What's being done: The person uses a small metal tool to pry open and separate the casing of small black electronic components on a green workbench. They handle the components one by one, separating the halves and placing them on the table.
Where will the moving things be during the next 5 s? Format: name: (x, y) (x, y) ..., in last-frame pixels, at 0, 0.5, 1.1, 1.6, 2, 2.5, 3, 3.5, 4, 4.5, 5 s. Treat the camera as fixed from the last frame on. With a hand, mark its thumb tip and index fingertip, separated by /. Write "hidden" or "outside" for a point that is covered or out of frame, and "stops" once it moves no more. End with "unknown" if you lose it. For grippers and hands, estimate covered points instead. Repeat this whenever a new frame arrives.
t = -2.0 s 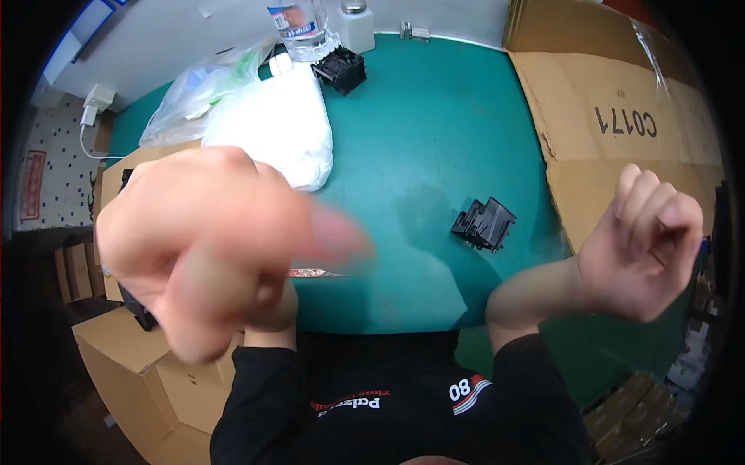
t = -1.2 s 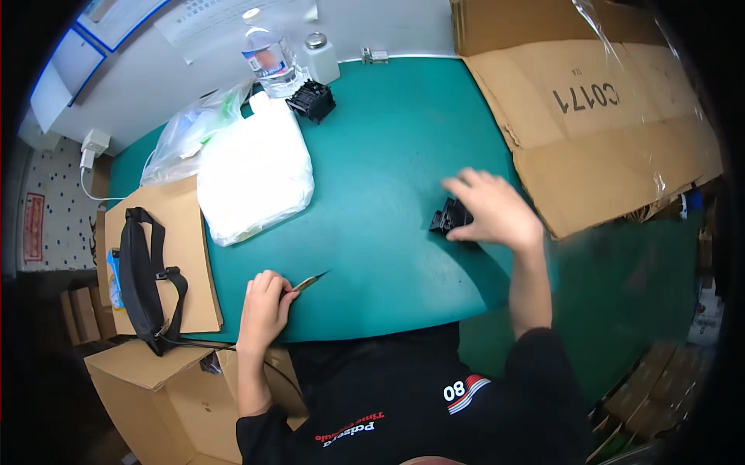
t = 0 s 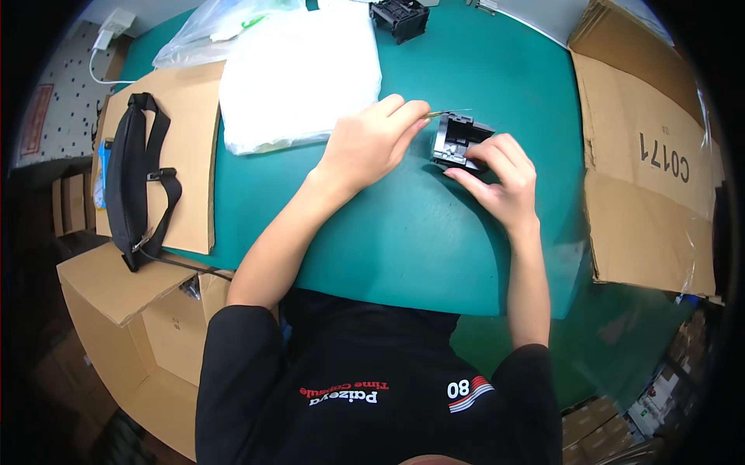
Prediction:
small knife with taped handle: (430, 115) (430, 113) (459, 166) (450, 164) (442, 174) (425, 181) (423, 157) (427, 153) (425, 160) (417, 150) (421, 143)
left hand: (417, 123)/(420, 112) (428, 121)/(426, 102) (457, 176)/(467, 135) (448, 171)/(456, 133) (437, 175)/(459, 144) (427, 178)/(446, 152) (420, 166)/(445, 123) (422, 162)/(446, 119) (417, 153)/(446, 119) (415, 141)/(436, 116) (419, 140)/(430, 113)
right hand: (451, 171)/(472, 155) (459, 176)/(473, 120) (468, 163)/(484, 132) (472, 158)/(484, 148) (460, 157)/(475, 144) (450, 161)/(468, 158) (447, 170)/(464, 166) (450, 173)/(464, 169) (462, 173)/(475, 165) outside unknown

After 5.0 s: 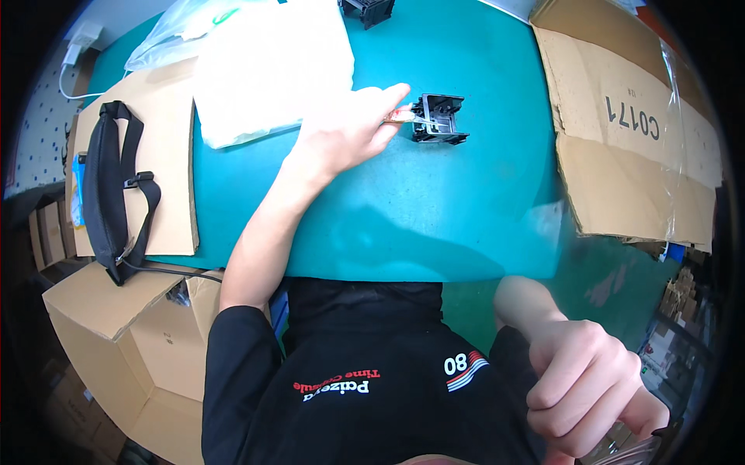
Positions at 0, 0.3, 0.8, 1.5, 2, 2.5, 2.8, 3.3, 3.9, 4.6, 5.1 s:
small knife with taped handle: (399, 116) (402, 113) (395, 107) (410, 134) (408, 136) (409, 139) (413, 139) (416, 139) (412, 121) (411, 112) (412, 103)
black plastic housing: (439, 120) (439, 120) (441, 123) (455, 124) stops
left hand: (395, 116)/(405, 89) (395, 114)/(404, 86) (388, 114)/(387, 103) (402, 137)/(411, 119) (402, 142)/(405, 124) (404, 144)/(404, 129) (410, 144)/(406, 132) (415, 146)/(408, 137) (412, 133)/(404, 123) (409, 118)/(399, 113) (411, 108)/(402, 100)

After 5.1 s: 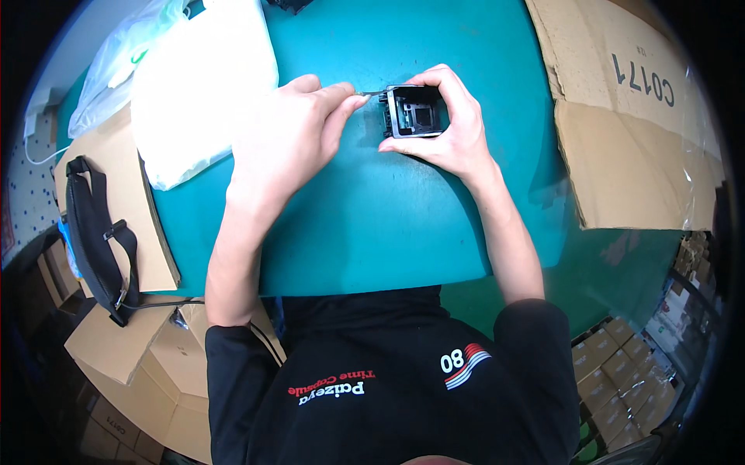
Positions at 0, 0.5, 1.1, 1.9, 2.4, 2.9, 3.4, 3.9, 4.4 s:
small knife with taped handle: (357, 94) (358, 96) (344, 87) (352, 125) (351, 122) (338, 118) (358, 124) (358, 116) (356, 114)
black plastic housing: (412, 113) (413, 115) (415, 118) (409, 131) stops
left hand: (356, 102)/(346, 92) (355, 102)/(344, 94) (334, 96)/(327, 96) (347, 129)/(350, 102) (351, 129)/(331, 128) (336, 125)/(321, 121) (354, 128)/(340, 125) (357, 123)/(335, 126) (357, 122)/(338, 124)

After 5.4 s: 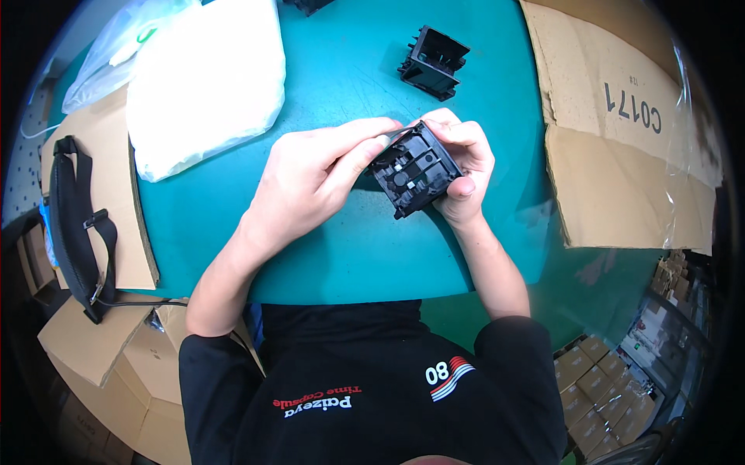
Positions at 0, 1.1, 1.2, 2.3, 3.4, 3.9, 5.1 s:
small knife with taped handle: (383, 136) (375, 146) (372, 148) (378, 178) (377, 150) (389, 164) (391, 169)
black plastic housing: (414, 170) (426, 173) (426, 173) (418, 180) (436, 146) (429, 144) (422, 153)
left hand: (375, 141)/(391, 121) (360, 154)/(372, 140) (355, 153)/(365, 140) (368, 184)/(364, 179) (379, 161)/(374, 135) (380, 172)/(388, 143) (379, 177)/(380, 152)
right hand: (459, 201)/(423, 125) (460, 224)/(428, 119) (458, 231)/(432, 119) (391, 235)/(423, 147) (510, 122)/(427, 97) (488, 112)/(411, 99) (473, 114)/(393, 111)

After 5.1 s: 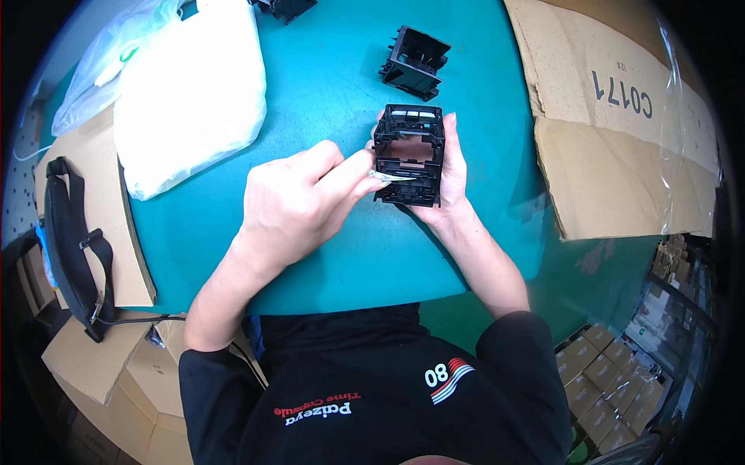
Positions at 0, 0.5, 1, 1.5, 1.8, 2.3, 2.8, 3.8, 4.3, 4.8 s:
small knife with taped handle: (376, 174) (378, 184) (381, 183) (377, 183) (377, 182) (370, 173) (338, 221) (315, 181) (308, 188) (332, 201)
black plastic housing: (409, 155) (413, 161) (414, 160) (416, 158) (414, 160) (407, 164) (418, 150) (403, 147) (403, 147) (396, 170)
left hand: (365, 183)/(364, 157) (378, 191)/(370, 165) (381, 191)/(368, 163) (369, 190)/(373, 159) (367, 189)/(370, 161) (365, 179)/(362, 149) (393, 234)/(363, 145) (374, 206)/(355, 94) (368, 184)/(358, 101) (366, 204)/(371, 152)
right hand: (457, 112)/(377, 114) (466, 117)/(379, 114) (472, 115)/(378, 113) (471, 113)/(380, 115) (468, 114)/(377, 116) (461, 116)/(372, 120) (484, 143)/(396, 93) (379, 194)/(406, 104) (387, 187)/(437, 98) (381, 193)/(417, 117)

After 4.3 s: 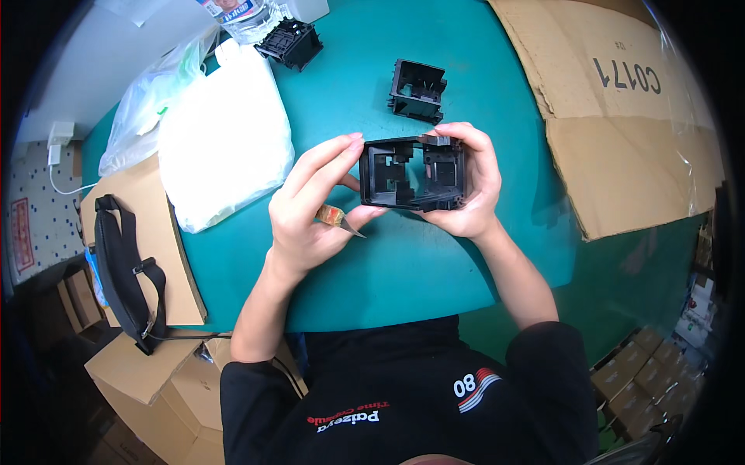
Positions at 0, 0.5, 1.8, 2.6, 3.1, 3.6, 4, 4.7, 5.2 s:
small knife with taped handle: (333, 217) (357, 227) (360, 238) (357, 239) (355, 241) (353, 240) (312, 196) (342, 142) (381, 169)
black plastic housing: (412, 173) (410, 194) (408, 211) (410, 212) (406, 214) (411, 209) (340, 135) (326, 106) (325, 108)
black plastic housing: (417, 91) (417, 91) (417, 91) (417, 91) (417, 91) (417, 91) (417, 91) (415, 91) (428, 128)
left hand: (386, 209)/(365, 139) (388, 227)/(385, 181) (369, 228)/(387, 202) (370, 224)/(388, 201) (358, 224)/(384, 202) (371, 227)/(385, 196) (332, 176)/(326, 156) (333, 132)/(324, 104) (378, 156)/(364, 156)
right hand: (405, 210)/(436, 124) (400, 216)/(417, 145) (394, 227)/(409, 167) (392, 227)/(410, 166) (391, 229)/(405, 169) (395, 223)/(416, 164) (420, 151)/(442, 113) (421, 108)/(430, 60) (437, 145)/(420, 123)

